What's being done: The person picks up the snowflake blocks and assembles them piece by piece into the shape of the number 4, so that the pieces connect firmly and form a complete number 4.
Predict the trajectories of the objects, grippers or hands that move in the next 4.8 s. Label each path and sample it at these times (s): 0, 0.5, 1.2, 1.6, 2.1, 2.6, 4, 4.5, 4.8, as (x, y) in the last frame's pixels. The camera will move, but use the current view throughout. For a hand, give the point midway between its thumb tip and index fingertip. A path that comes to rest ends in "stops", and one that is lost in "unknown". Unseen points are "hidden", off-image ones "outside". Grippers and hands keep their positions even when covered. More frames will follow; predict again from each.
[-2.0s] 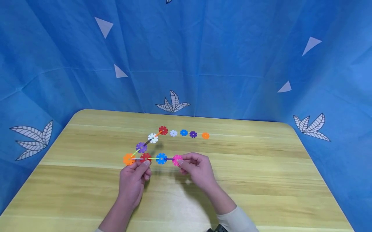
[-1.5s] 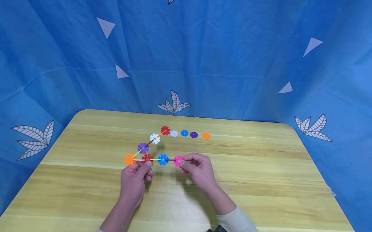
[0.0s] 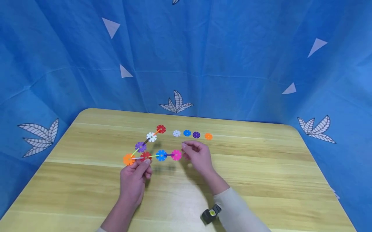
white snowflake block: (177, 133) (177, 133) (177, 133) (176, 136) (176, 139) (176, 142) (184, 162) (172, 169) (167, 169)
right hand: (183, 145) (179, 137) (177, 133) (177, 137) (177, 140) (178, 143) (186, 164) (175, 170) (171, 166)

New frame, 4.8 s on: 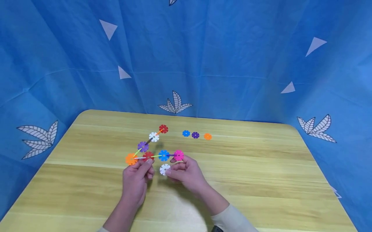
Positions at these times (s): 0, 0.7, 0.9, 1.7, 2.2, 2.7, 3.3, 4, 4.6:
right hand: (170, 167) (172, 160) (176, 158) (170, 160) (171, 161) (172, 162) (171, 162) (171, 159) (170, 162)

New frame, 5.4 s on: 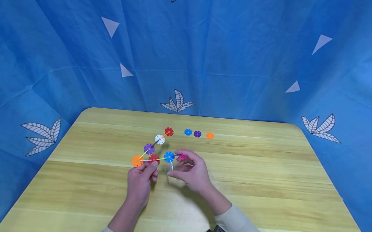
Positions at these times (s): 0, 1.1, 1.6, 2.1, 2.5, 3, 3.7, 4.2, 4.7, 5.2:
white snowflake block: (171, 166) (171, 168) (171, 169) (171, 169) (171, 169) (172, 170) (171, 170) (169, 169) (165, 166) (164, 164)
left hand: (160, 163) (160, 164) (161, 164) (161, 163) (162, 164) (163, 165) (169, 166) (169, 164) (164, 160) (163, 158)
right hand: (173, 162) (172, 166) (171, 167) (171, 167) (171, 168) (171, 168) (171, 169) (171, 166) (191, 140) (189, 131)

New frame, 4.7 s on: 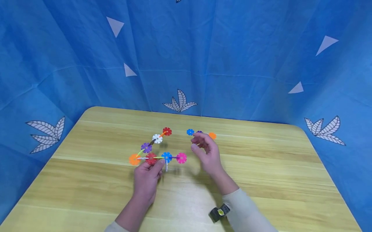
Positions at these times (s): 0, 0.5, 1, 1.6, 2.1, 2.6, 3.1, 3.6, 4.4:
white snowflake block: (167, 166) (166, 164) (166, 163) (165, 163) (165, 163) (164, 163) (164, 163) (164, 162) (165, 158)
blue snowflake block: (190, 132) (190, 132) (190, 132) (190, 132) (191, 133) (190, 134) (189, 135) (190, 135) (195, 143)
left hand: (166, 160) (165, 158) (165, 157) (164, 157) (164, 157) (164, 156) (163, 156) (164, 155) (165, 153)
right hand: (193, 140) (192, 132) (190, 132) (192, 132) (192, 132) (191, 134) (191, 137) (191, 138) (194, 147)

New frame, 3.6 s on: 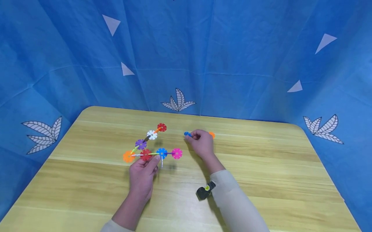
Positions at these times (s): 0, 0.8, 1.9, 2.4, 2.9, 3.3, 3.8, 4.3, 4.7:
multicolored snowflake block assembly: (150, 150) (150, 147) (157, 146) (163, 147) (170, 147) (172, 149) (170, 149) (169, 149) (166, 149)
white snowflake block: (162, 162) (163, 158) (169, 158) (175, 160) (181, 161) (182, 163) (181, 162) (179, 163) (177, 164)
blue snowflake block: (188, 135) (192, 143) (186, 168) (178, 172) (180, 173) (181, 172) (179, 172) (177, 173) (176, 173)
left hand: (162, 155) (163, 153) (169, 153) (173, 156) (180, 157) (182, 157) (181, 155) (179, 155) (178, 154)
right hand: (189, 137) (193, 146) (186, 169) (180, 173) (181, 173) (182, 173) (180, 173) (178, 174) (176, 174)

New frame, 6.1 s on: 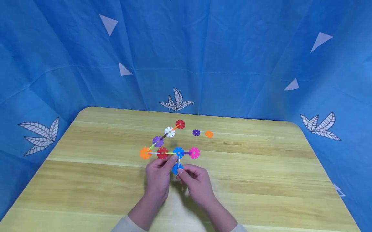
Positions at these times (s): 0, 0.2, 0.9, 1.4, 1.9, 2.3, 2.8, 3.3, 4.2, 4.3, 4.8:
white snowflake block: (178, 162) (177, 161) (174, 159) stops
blue snowflake block: (177, 169) (176, 169) (173, 167) (170, 169) stops
purple snowflake block: (196, 133) (196, 133) (196, 133) (196, 133) (196, 133) (196, 133) (196, 133) (197, 132) (197, 132) (197, 133) (204, 132)
right hand: (178, 171) (177, 171) (202, 155) (206, 139) (204, 133) (201, 131) (197, 132) (197, 132) (199, 133) (199, 134) (206, 133)

